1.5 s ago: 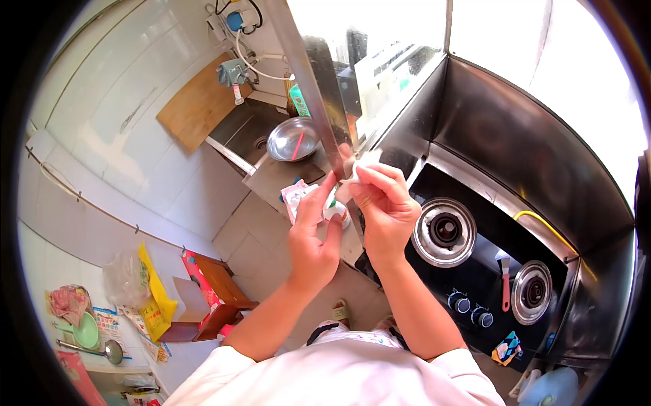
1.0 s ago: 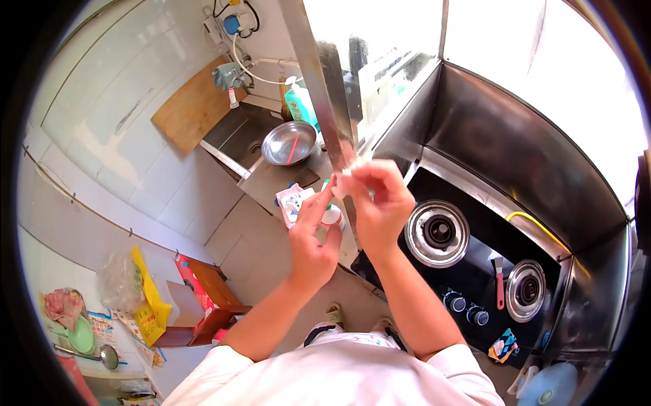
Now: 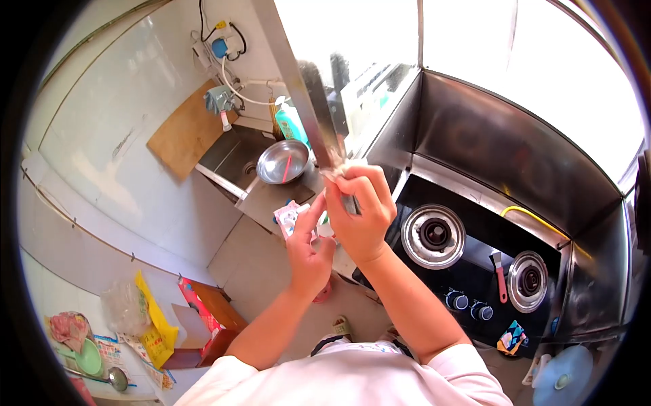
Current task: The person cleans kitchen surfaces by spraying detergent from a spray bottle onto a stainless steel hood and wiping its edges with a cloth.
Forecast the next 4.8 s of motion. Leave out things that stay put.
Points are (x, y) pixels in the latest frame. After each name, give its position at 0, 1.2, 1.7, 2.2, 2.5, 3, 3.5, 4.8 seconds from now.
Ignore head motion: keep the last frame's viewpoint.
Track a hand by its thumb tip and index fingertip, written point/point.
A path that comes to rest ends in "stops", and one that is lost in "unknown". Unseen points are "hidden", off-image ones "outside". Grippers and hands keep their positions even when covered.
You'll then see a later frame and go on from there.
crumpled white wet wipe: (341, 170) (364, 208) (354, 207) (357, 214) (354, 202) (361, 214) (357, 193) (381, 183)
left hand: (328, 238)/(324, 193) (326, 243)/(327, 214) (328, 242)/(327, 213) (328, 246)/(331, 210) (327, 244)/(329, 212) (326, 247)/(327, 211) (337, 237)/(332, 215) (343, 250)/(328, 214)
right hand: (330, 179)/(343, 186) (348, 225)/(354, 212) (348, 227)/(357, 210) (352, 229)/(355, 216) (345, 225)/(349, 209) (348, 233)/(355, 216) (344, 221)/(354, 200) (382, 186)/(387, 180)

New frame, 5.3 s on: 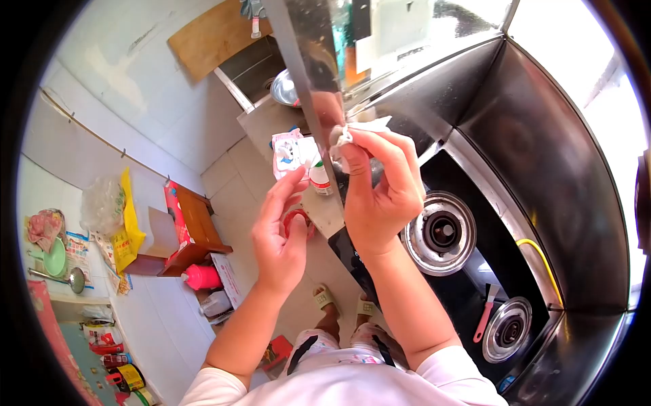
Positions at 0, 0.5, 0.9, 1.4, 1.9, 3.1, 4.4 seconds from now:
crumpled white wet wipe: (351, 136) (350, 154) (337, 143) (343, 168) (341, 172) (323, 147) (340, 175)
left hand: (300, 218)/(297, 172) (299, 237)/(300, 187) (301, 240)/(301, 196) (311, 251)/(316, 220) (319, 257)/(323, 224) (323, 232)/(319, 158) (331, 234)/(333, 183)
right hand: (348, 143)/(356, 133) (340, 167)/(344, 164) (327, 162)/(344, 155) (335, 180)/(346, 179) (337, 183)/(352, 180) (330, 159)/(339, 160) (339, 182)/(344, 183)

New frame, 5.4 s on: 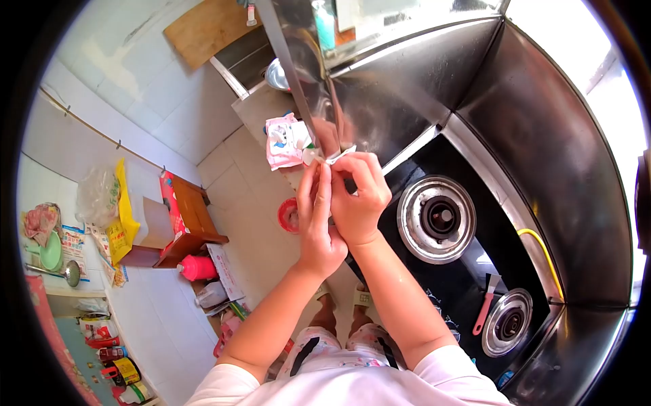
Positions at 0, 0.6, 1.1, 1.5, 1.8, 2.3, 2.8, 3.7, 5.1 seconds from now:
crumpled white wet wipe: (330, 157) (365, 193) (353, 201) (347, 202) (344, 201) (347, 196) (343, 190) (338, 201) hidden
left hand: (333, 210)/(324, 165) (323, 244)/(328, 205) (332, 224)/(337, 207) (327, 227)/(332, 211) (322, 228)/(327, 203) (321, 233)/(329, 201) (311, 238)/(316, 198) (317, 234)/(324, 203) (242, 208)/(242, 208)
right hand: (334, 166)/(339, 168) (366, 198)/(371, 202) (361, 206)/(361, 197) (349, 204)/(352, 197) (342, 208)/(347, 199) (331, 218)/(347, 193) (316, 218)/(345, 189) (313, 226)/(342, 200) (251, 214)/(253, 210)

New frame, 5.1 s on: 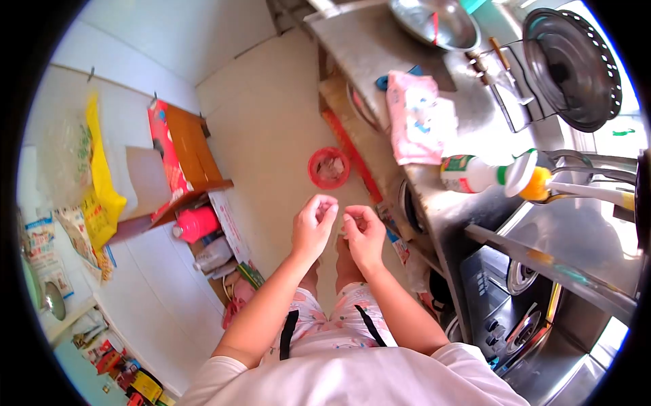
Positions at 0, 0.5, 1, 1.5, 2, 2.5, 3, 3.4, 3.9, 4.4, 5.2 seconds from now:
folded white wet wipe: hidden hidden (499, 118) (525, 225) (493, 337) (495, 282) (493, 249) (493, 241) (498, 246) (490, 246) (501, 258)
left hand: (335, 208)/(332, 205) (416, 115)/(424, 93) (407, 96)/(411, 87) (517, 214)/(515, 197) (491, 329)/(490, 323) (485, 292)/(488, 286) (486, 255)/(485, 245) (487, 248)/(487, 238) (498, 269)/(497, 244) (485, 280)/(500, 248) (488, 290)/(505, 250)
right hand: (347, 217)/(349, 211) (432, 121)/(439, 113) (526, 116)/(517, 124) (533, 247)/(535, 226) (498, 344)/(497, 336) (498, 283)/(496, 275) (495, 259)/(497, 254) (497, 255)/(499, 247) (498, 290)/(501, 251) (499, 285)/(496, 252) (514, 295)/(511, 271)

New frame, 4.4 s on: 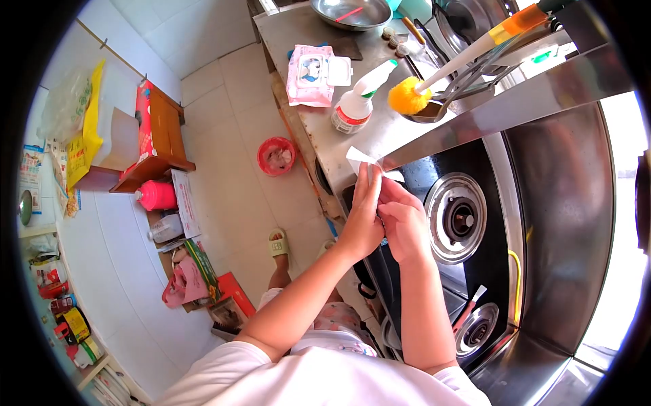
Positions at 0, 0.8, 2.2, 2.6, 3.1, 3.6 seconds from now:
folded white wet wipe: (363, 161) (367, 163) (399, 147) (416, 164) (258, 84) (266, 83)
white and green spray bottle: (355, 107) (355, 107) (355, 107) (355, 107) (355, 107) (313, 145)
left hand: (373, 213)/(375, 163) (375, 221)/(380, 163) (396, 204)/(407, 157) (405, 164)/(406, 143) (243, 81)/(249, 79) (258, 74)/(264, 74)
right hand: (382, 208)/(377, 174) (391, 207)/(379, 174) (424, 211)/(417, 167) (432, 212)/(430, 201) (350, 101)/(384, 98) (312, 116)/(348, 98)

